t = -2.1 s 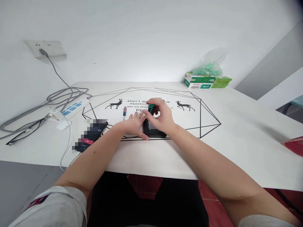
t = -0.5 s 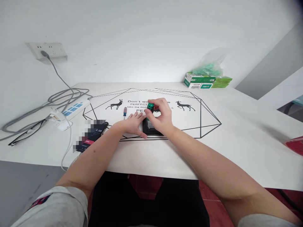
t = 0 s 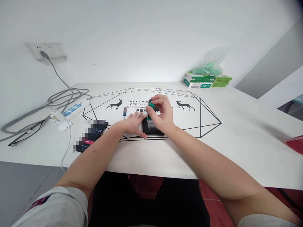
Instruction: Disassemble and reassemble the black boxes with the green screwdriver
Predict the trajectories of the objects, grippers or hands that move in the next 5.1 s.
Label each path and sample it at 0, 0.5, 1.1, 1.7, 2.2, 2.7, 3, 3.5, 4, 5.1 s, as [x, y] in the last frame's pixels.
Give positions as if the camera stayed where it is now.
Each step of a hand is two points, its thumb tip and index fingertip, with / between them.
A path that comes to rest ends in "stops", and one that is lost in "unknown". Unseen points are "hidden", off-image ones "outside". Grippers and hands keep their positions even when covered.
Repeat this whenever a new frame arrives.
green screwdriver: [151, 112] [150, 112] [147, 112] [149, 111] [149, 110] [148, 111] [151, 109] [170, 118] stops
black box with labels: [154, 127] [154, 127] [154, 127] [154, 127] [154, 126] [154, 126] [154, 126] [155, 126] [146, 108] [140, 106]
right hand: [148, 107]/[151, 105] [147, 109]/[150, 106] [146, 111]/[149, 107] [149, 108]/[151, 106] [145, 109]/[149, 105] [149, 109]/[150, 106] [147, 108]/[155, 106] [160, 105]/[165, 105] [159, 113]/[162, 113] [147, 114]/[146, 112]

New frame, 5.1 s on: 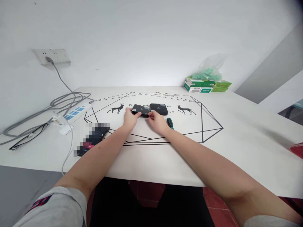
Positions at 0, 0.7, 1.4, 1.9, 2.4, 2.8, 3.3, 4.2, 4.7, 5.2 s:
green screwdriver: [170, 124] [170, 124] [170, 124] [170, 124] [170, 124] [170, 124] [170, 124] [170, 124] [176, 130] [164, 107]
black box with labels: [159, 109] [159, 109] [159, 109] [159, 109] [159, 109] [158, 108] [165, 109] [148, 112] [154, 130] [153, 131]
left hand: [140, 113]/[134, 108] [137, 119]/[139, 116] [137, 119]/[139, 118] [137, 118]/[139, 118] [135, 118]/[139, 117] [130, 118]/[128, 111] [128, 119]/[127, 112] [151, 124]/[140, 100] [153, 142]/[156, 119] [152, 143]/[156, 123]
right hand: [149, 119]/[147, 116] [148, 121]/[146, 117] [147, 121]/[148, 115] [147, 121]/[148, 113] [148, 120]/[148, 113] [154, 117]/[154, 109] [159, 112]/[164, 112] [153, 107]/[139, 118] [165, 123]/[166, 120] [159, 101]/[161, 96]

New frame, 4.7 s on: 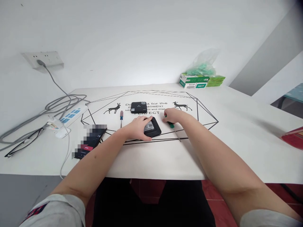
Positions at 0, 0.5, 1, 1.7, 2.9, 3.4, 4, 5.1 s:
green screwdriver: [172, 126] [157, 104] [155, 107] [155, 109] [155, 108] stops
right hand: [162, 120]/[163, 117] [154, 99]/[156, 93] [152, 103]/[153, 98] [151, 100]/[152, 101] [156, 100]/[151, 99] [152, 101]/[155, 99] [160, 102]/[152, 98] [161, 102]/[154, 98]

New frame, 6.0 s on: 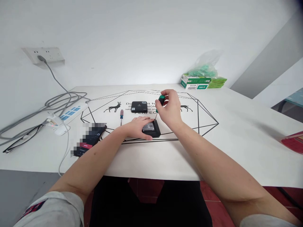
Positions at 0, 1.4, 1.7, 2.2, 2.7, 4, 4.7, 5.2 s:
green screwdriver: [160, 104] [157, 104] [157, 105] [155, 106] [156, 105] [158, 103] [153, 106] [152, 108]
black box with labels: [150, 128] [150, 128] [150, 128] [150, 128] [150, 128] [148, 128] [158, 131] [158, 131]
left hand: [153, 141]/[154, 120] [153, 140]/[154, 121] [153, 140]/[154, 121] [153, 140]/[155, 121] [153, 140]/[154, 121] [142, 141]/[144, 119] [152, 146]/[152, 121] [152, 146]/[152, 121]
right hand: [158, 101]/[161, 94] [155, 103]/[156, 95] [155, 103]/[156, 95] [151, 105]/[152, 98] [154, 104]/[157, 94] [157, 100]/[161, 93] [151, 105]/[154, 98] [150, 108]/[151, 100]

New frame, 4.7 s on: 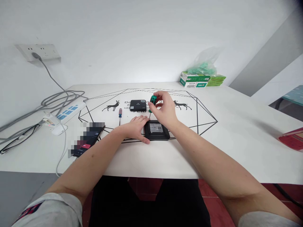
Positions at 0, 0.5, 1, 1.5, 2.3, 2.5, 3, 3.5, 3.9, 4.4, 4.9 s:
right hand: [150, 104]/[153, 96] [149, 107]/[149, 98] [154, 107]/[147, 101] [146, 104]/[152, 99] [147, 104]/[152, 99] [151, 102]/[149, 96] [155, 101]/[149, 101] [149, 106]/[150, 97] [156, 104]/[147, 99] stops

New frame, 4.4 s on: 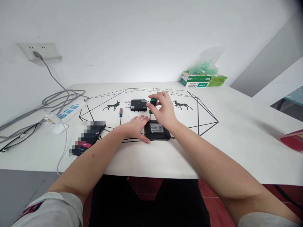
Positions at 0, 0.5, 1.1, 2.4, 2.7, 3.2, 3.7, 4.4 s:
right hand: [148, 104]/[148, 98] [157, 102]/[148, 97] [150, 104]/[152, 95] [150, 105]/[150, 94] [151, 104]/[151, 92] [150, 105]/[148, 96] [151, 105]/[153, 93] [152, 103]/[155, 92]

